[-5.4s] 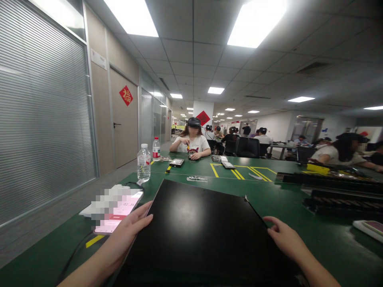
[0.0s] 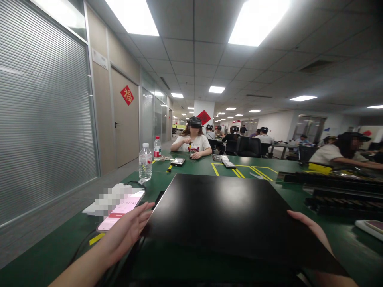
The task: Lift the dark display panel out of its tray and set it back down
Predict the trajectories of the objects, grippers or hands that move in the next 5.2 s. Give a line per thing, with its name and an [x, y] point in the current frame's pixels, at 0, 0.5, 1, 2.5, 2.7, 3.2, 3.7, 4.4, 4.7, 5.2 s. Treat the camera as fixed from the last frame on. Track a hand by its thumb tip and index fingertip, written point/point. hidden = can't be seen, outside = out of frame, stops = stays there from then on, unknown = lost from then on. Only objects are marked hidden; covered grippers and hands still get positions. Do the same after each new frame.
dark flat display panel: [225, 211] [205, 218] [200, 216] [205, 225] [206, 227] [205, 229] [205, 230] [207, 228] [207, 231] [207, 235]
left hand: [151, 206]/[157, 203] [148, 203]/[151, 195] [152, 204]/[155, 192] [160, 210]/[161, 200] [162, 213]/[163, 204] [161, 217]/[161, 207] [161, 218]/[164, 208] [159, 215]/[159, 207] [157, 223]/[157, 214] [161, 230]/[161, 213]

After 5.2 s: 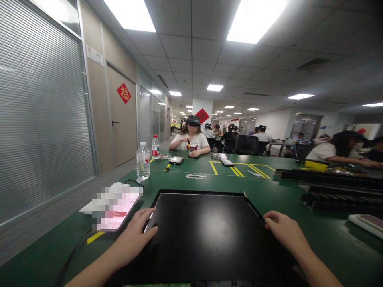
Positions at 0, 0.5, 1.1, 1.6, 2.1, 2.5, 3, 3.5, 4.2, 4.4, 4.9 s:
left hand: [156, 227]/[157, 210] [149, 270]/[168, 232] [133, 279]/[164, 235] [133, 278]/[163, 236] [128, 274]/[161, 234] [125, 276]/[156, 235] [129, 275]/[153, 239] unknown
right hand: [268, 219]/[264, 220] [267, 218]/[264, 220] [265, 219]/[262, 220] [266, 219]/[263, 221] [266, 219]/[262, 221] [266, 220]/[262, 221] [266, 220]/[262, 221] [265, 219]/[262, 221] [267, 216]/[264, 218] [269, 220]/[266, 218] [273, 225]/[267, 220]

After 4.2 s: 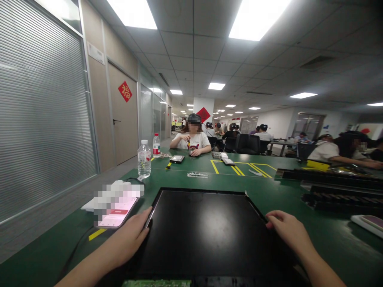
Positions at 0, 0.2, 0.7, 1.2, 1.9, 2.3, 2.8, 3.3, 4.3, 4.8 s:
dark flat display panel: [205, 228] [205, 228] [205, 228] [209, 218] [206, 220] [206, 220] [207, 221] [207, 221] [207, 218] [206, 212]
left hand: [149, 226]/[153, 207] [145, 227]/[156, 211] [145, 214]/[155, 203] [147, 207]/[149, 199] [154, 213]/[155, 202] [153, 212]/[158, 203] [153, 214]/[158, 202] [155, 216]/[159, 203] [155, 209]/[157, 193] [153, 207]/[155, 192]
right hand: [270, 216]/[267, 218] [273, 220]/[270, 218] [277, 225]/[270, 220] [278, 226]/[271, 220] [275, 225]/[268, 220] [274, 225]/[268, 220] [274, 226]/[268, 221] [276, 226]/[268, 220] [268, 218]/[266, 215] [270, 213]/[265, 215]

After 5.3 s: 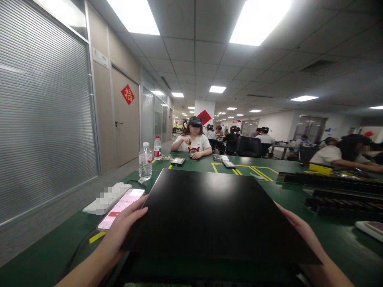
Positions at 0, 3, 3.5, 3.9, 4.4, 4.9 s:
dark flat display panel: [209, 209] [287, 208] [287, 209] [283, 203] [254, 208] [217, 214]
left hand: [148, 205]/[152, 195] [162, 249]/[170, 237] [163, 249]/[171, 237] [162, 245]/[170, 233] [153, 206]/[152, 197] [154, 212]/[161, 202]
right hand: [277, 209]/[268, 204] [299, 228]/[310, 228] [298, 228]/[308, 229] [296, 219]/[304, 218] unknown

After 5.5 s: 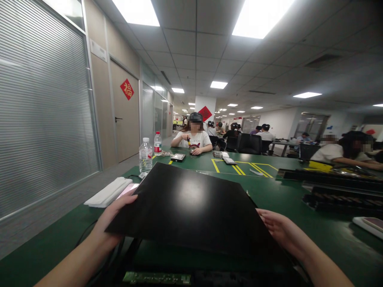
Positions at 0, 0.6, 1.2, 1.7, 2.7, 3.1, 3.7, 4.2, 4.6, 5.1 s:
dark flat display panel: [195, 204] [196, 206] [199, 210] [201, 212] [202, 215] [202, 217] [202, 218] [202, 218] [203, 217] [203, 223]
left hand: [141, 196]/[145, 186] [146, 196]/[150, 186] [151, 202]/[154, 190] [155, 203]/[157, 192] [157, 207]/[161, 197] [156, 210]/[160, 199] [158, 211]/[155, 200] [157, 211]/[156, 199] [155, 206]/[158, 196] [154, 210]/[153, 204]
right hand: [261, 216]/[252, 210] [265, 212]/[262, 207] [267, 212]/[265, 209] [268, 212]/[266, 211] [266, 215]/[264, 214] [266, 218]/[265, 218] stops

